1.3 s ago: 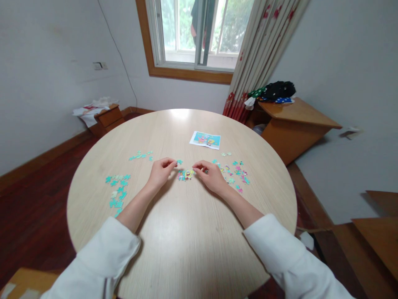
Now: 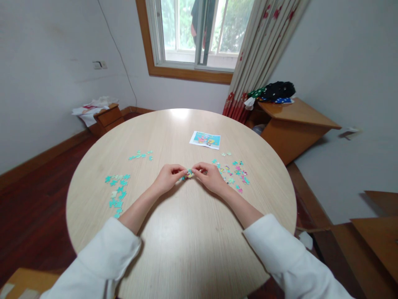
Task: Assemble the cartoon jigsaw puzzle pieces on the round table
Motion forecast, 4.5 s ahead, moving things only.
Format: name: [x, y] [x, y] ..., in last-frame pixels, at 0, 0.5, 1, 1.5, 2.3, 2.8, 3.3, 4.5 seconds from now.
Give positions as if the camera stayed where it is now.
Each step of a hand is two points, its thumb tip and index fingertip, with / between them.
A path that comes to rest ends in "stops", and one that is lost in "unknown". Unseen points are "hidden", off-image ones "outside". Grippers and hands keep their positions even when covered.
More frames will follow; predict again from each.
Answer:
teal puzzle piece: [190, 171] [193, 169] [194, 169] [200, 164] [205, 160] [201, 165] [203, 163] [204, 162]
left hand: [189, 172]/[188, 176] [182, 167]/[182, 171] [181, 166]/[181, 170] [177, 169]/[178, 171] [181, 176]/[179, 174] stops
right hand: [192, 170]/[191, 174] [195, 168]/[193, 171] [195, 168]/[194, 170] [201, 164]/[199, 165] [208, 162]/[204, 160] [203, 165]/[201, 166] [206, 163]/[203, 163] [207, 172]/[206, 170]

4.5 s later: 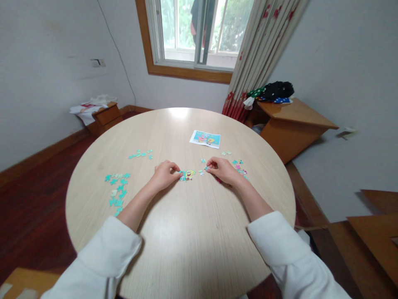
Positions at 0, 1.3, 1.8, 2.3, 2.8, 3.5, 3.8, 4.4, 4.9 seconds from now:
light blue puzzle piece: [206, 169] [209, 157] [205, 158] [189, 168] [188, 168] [182, 168] stops
left hand: [181, 174]/[179, 173] [175, 169]/[178, 172] [176, 168]/[179, 169] [185, 169]/[187, 168] [186, 170]/[188, 167] [180, 167]/[180, 167] stops
right hand: [207, 171]/[206, 168] [208, 159]/[208, 155] [205, 160]/[205, 155] [190, 168]/[188, 166] [188, 169]/[187, 167] [193, 172]/[188, 169] [190, 177]/[187, 175] stops

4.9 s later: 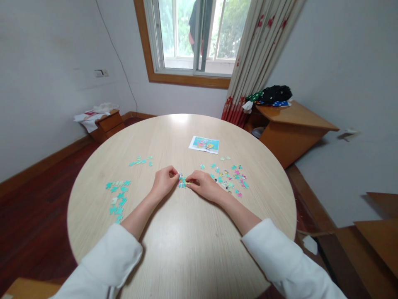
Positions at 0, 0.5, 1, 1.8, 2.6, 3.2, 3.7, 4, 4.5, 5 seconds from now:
right hand: [187, 185]/[185, 184] [187, 185]/[185, 184] [187, 185]/[185, 184] [189, 181]/[185, 182] [203, 171]/[200, 169] [203, 172]/[201, 171] [203, 172]/[203, 170] [203, 172]/[203, 169] [200, 174]/[199, 172] [200, 168]/[200, 166]

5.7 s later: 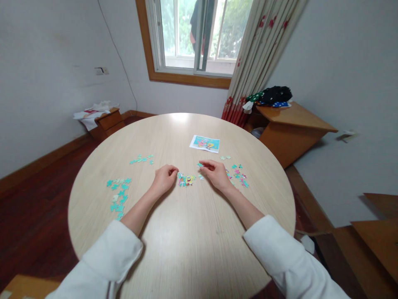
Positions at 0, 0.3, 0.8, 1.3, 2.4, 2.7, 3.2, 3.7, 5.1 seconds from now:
left hand: [175, 172]/[179, 173] [177, 171]/[179, 173] [179, 169]/[180, 171] [176, 171]/[179, 171] [176, 172]/[179, 173] [176, 172]/[180, 173] [176, 172]/[179, 173] [177, 174]/[178, 173] [184, 180]/[184, 179]
right hand: [200, 168]/[198, 163] [197, 169]/[197, 165] [195, 169]/[196, 167] [197, 168]/[197, 166] [206, 167]/[202, 167] [209, 169]/[203, 170] [201, 176]/[197, 171] [201, 179]/[199, 177] [202, 180]/[199, 177]

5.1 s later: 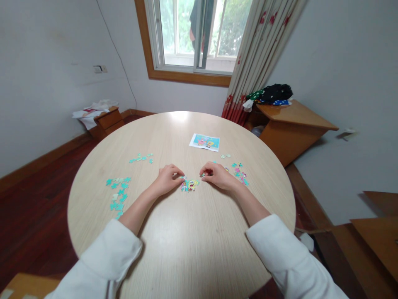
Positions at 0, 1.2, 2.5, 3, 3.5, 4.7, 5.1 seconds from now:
pale blue and white puzzle piece: [203, 175] [200, 166] [191, 176] [191, 176] [184, 173] stops
left hand: [184, 179]/[184, 177] [183, 177]/[183, 178] [191, 180]/[191, 175] [190, 178]/[190, 175] [183, 170]/[182, 171] [182, 173]/[182, 174] [181, 173]/[181, 175]
right hand: [202, 179]/[199, 176] [200, 165]/[201, 162] [191, 174]/[193, 174] [190, 178]/[193, 175] [190, 178]/[193, 176] [190, 183]/[190, 183] [191, 183]/[189, 184]

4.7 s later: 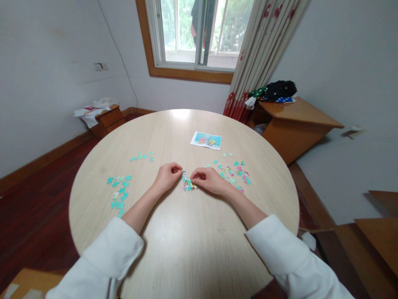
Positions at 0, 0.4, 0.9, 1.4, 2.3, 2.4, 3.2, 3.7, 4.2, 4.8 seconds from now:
left hand: [183, 171]/[183, 172] [182, 172]/[182, 173] [181, 172]/[181, 174] [189, 182]/[183, 172] [187, 183]/[185, 175] [187, 181]/[185, 175] [179, 170]/[179, 172] stops
right hand: [191, 182]/[191, 182] [192, 182]/[190, 183] [191, 183]/[190, 183] [193, 178]/[193, 178] [215, 164]/[211, 164] [217, 164]/[213, 163] [208, 169]/[208, 168] [209, 170]/[208, 167] [209, 170]/[207, 167] [210, 166]/[207, 164]

